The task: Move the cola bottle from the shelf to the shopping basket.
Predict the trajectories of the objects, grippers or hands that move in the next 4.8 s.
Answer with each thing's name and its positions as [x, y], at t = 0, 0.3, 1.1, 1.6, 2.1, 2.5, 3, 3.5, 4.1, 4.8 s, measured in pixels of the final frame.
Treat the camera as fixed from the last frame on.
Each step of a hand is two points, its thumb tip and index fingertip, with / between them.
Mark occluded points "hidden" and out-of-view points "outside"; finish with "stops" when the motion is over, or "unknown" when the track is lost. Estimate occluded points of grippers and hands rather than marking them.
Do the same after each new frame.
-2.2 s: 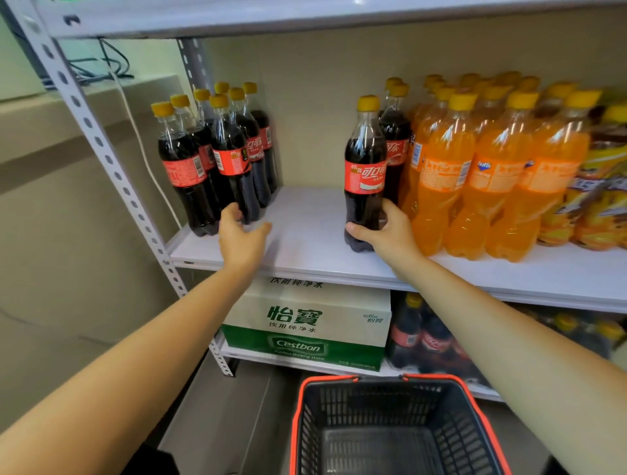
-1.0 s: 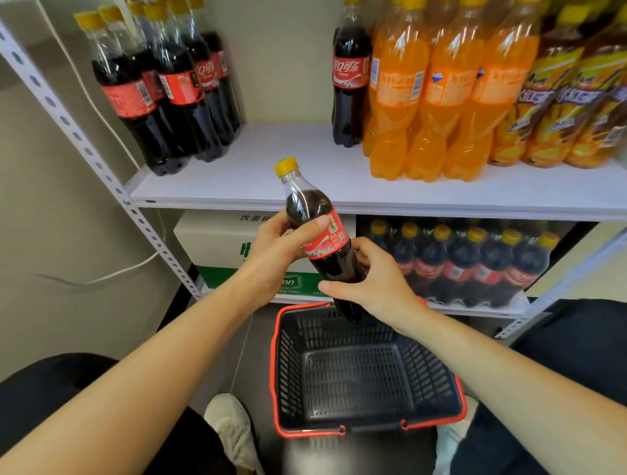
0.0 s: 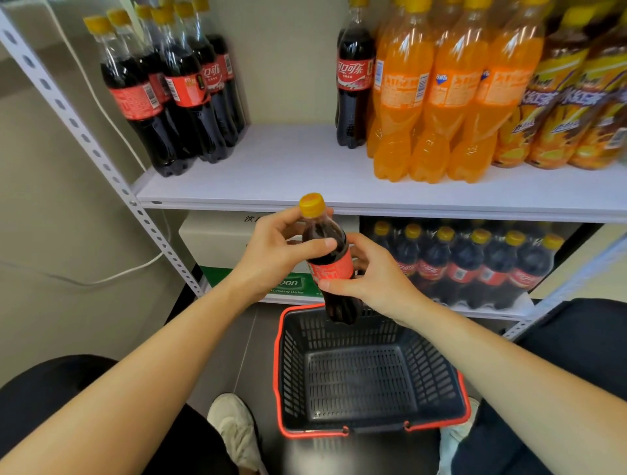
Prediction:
cola bottle with red label and yellow cap: [330, 262] [340, 260] [344, 252] [349, 229] [320, 221] [318, 224] [317, 215] [284, 206] [177, 104] [175, 101]
cola bottle with red label and yellow cap: [355, 74] [355, 74] [355, 74] [355, 74] [355, 74] [355, 74] [355, 74] [355, 74] [355, 74] [324, 82]
left hand: [334, 241]/[333, 212] [321, 235]/[319, 205] [310, 218]/[319, 191] [327, 257]/[330, 205] [318, 273]/[311, 207] [305, 264]/[305, 215] [322, 284]/[298, 222] [303, 257]/[282, 220] [213, 146]/[179, 127] [210, 154]/[170, 131]
right hand: [320, 282]/[329, 242] [328, 284]/[338, 238] [332, 274]/[342, 225] [352, 211]/[340, 213] [343, 180]/[316, 202] [340, 179]/[312, 202] [317, 204]/[315, 198] [298, 222]/[307, 183] [315, 136]/[364, 109] [312, 136]/[334, 115]

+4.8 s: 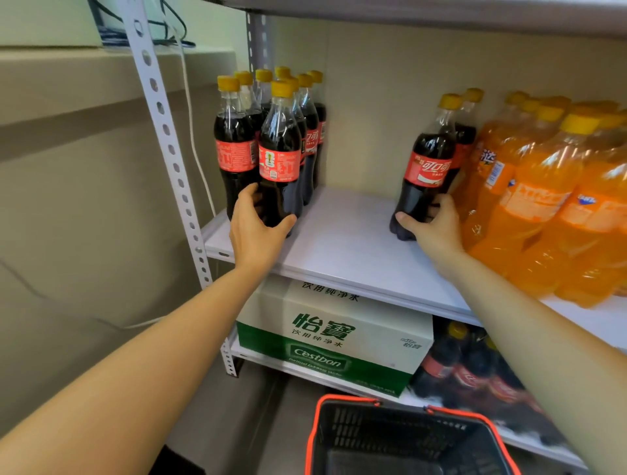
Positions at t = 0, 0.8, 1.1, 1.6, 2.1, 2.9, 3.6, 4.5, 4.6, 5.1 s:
cola bottle with red label and yellow cap: [428, 168] [460, 307] [463, 357] [481, 370] [480, 377] [490, 393] [488, 384] [527, 354] [518, 343] [489, 327]
left hand: [293, 217]/[260, 187] [434, 280]/[413, 249] [447, 326]/[429, 296] [453, 340]/[442, 309] [471, 361]/[442, 301] [437, 342]/[422, 312] [410, 311]/[416, 293] [481, 431]/[471, 330] [476, 398]/[466, 316] [475, 342]/[455, 289]
right hand: [398, 216]/[423, 199] [419, 368]/[414, 326] [401, 410]/[413, 354] [429, 420]/[430, 369] [420, 422]/[455, 379] [436, 408]/[448, 341] [435, 404]/[450, 330] [487, 304]/[444, 307] [478, 309]/[451, 304] [470, 288]/[428, 293]

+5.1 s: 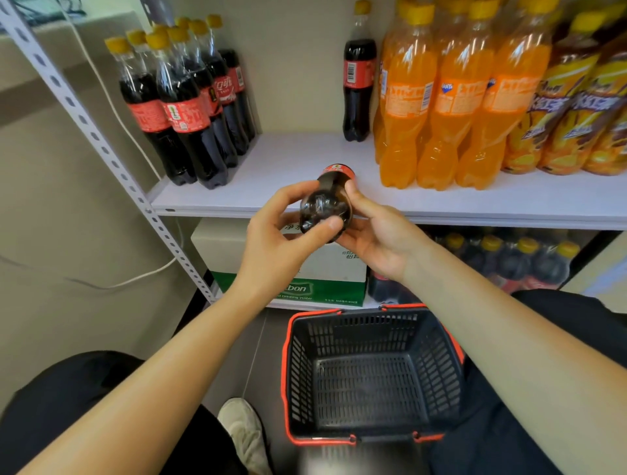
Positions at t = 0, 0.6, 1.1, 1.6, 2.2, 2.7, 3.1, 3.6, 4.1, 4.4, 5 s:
cola bottle with red label and yellow cap: [329, 201] [331, 202] [324, 184] [307, 126] [265, 90] [254, 81] stops
cola bottle with red label and yellow cap: [359, 73] [359, 73] [359, 73] [359, 73] [359, 73] [359, 73] [359, 73] [359, 73] [358, 73] [350, 85] [338, 155]
left hand: [335, 219]/[321, 184] [305, 217]/[312, 208] [332, 247]/[315, 187] [277, 215]/[264, 193] [268, 205]/[260, 194] [266, 202]/[260, 195] [271, 196]/[264, 195] [333, 136]/[331, 128] [367, 109]/[352, 94] [360, 122]/[347, 105] [351, 203]/[346, 183]
right hand: [345, 183]/[323, 198] [334, 207]/[331, 201] [322, 214]/[340, 175] [309, 160]/[320, 122] [266, 126]/[279, 90] [259, 128]/[274, 84] [289, 173]/[287, 139] [372, 221]/[365, 193] [371, 230]/[369, 198] [368, 225]/[366, 195] [340, 195]/[346, 164]

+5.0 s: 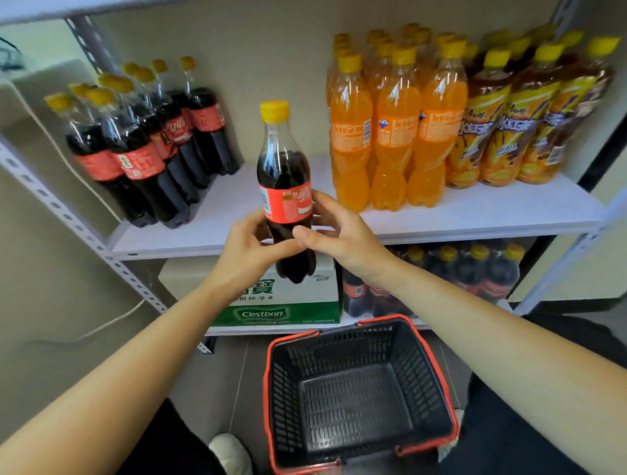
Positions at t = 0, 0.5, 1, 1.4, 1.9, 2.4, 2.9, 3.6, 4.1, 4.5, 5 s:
cola bottle with red label and yellow cap: [286, 199] [308, 287] [298, 320] [281, 308] [282, 285] [289, 276] [285, 275] [294, 287] [307, 287] [301, 289] [297, 292]
left hand: [305, 241]/[300, 219] [269, 281]/[278, 255] [276, 265]/[278, 250] [257, 247]/[256, 247] [261, 254]/[271, 233] [270, 255]/[279, 232] [274, 247]/[269, 234] [294, 258]/[281, 238] [298, 267]/[294, 239] [277, 252]/[279, 255] [268, 245]/[264, 225]
right hand: [294, 233]/[298, 200] [308, 303]/[315, 268] [295, 338]/[304, 299] [291, 347]/[308, 308] [302, 298]/[292, 291] [309, 293]/[303, 289] [300, 307]/[311, 288] [292, 311]/[301, 261] [310, 307]/[314, 260] [308, 312]/[308, 265] [300, 311]/[303, 264]

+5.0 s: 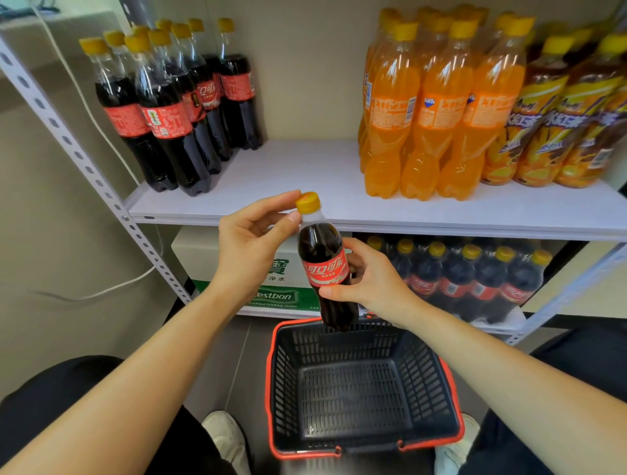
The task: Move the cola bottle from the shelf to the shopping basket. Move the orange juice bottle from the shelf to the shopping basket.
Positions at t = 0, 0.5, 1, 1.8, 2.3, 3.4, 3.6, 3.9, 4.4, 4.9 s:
cola bottle with red label and yellow cap: [326, 264] [334, 223] [311, 212] [309, 172] [265, 127] [229, 96] stops
orange drink bottle with yellow cap: [392, 114] [392, 114] [392, 114] [392, 114] [392, 114] [392, 114] [392, 114] [392, 114] [393, 114] [373, 128]
left hand: [297, 216]/[297, 193] [317, 253]/[322, 231] [303, 256]/[292, 203] [281, 250]/[280, 240] [207, 181]/[171, 165] [197, 183]/[173, 166] [197, 182]/[181, 171] [272, 168]/[268, 162] [403, 153]/[380, 126] [378, 162]/[363, 140]
right hand: [321, 289]/[327, 243] [341, 200]/[321, 215] [317, 197]/[304, 202] [306, 213]/[315, 162] [264, 168]/[270, 132] [245, 151]/[248, 117] [267, 180]/[268, 141] [338, 225]/[337, 206] [365, 258]/[364, 208] [386, 220]/[398, 203]

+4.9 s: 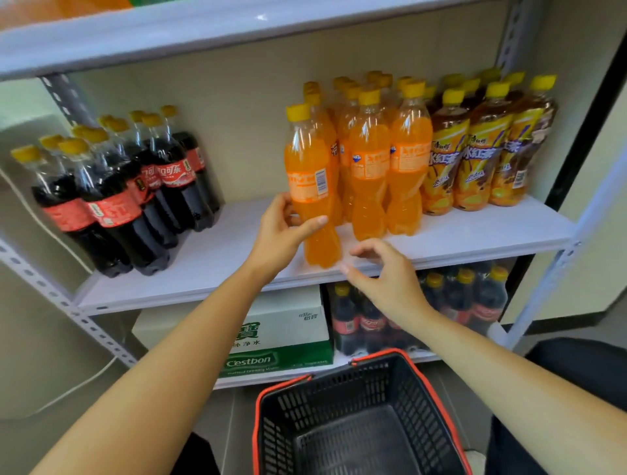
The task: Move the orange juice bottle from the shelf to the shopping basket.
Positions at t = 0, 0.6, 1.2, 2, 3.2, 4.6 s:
orange drink bottle with yellow cap: [311, 188] [301, 261] [281, 287] [290, 298] [318, 332] [326, 270]
left hand: [323, 217]/[306, 198] [277, 248]/[272, 223] [286, 268]/[266, 250] [275, 257]/[278, 254] [290, 291]/[295, 291] [321, 341]/[314, 278]
right hand: [342, 270]/[350, 252] [294, 324]/[302, 295] [283, 334]/[291, 305] [298, 318]/[294, 302] [312, 351]/[315, 299] [326, 239]/[317, 245]

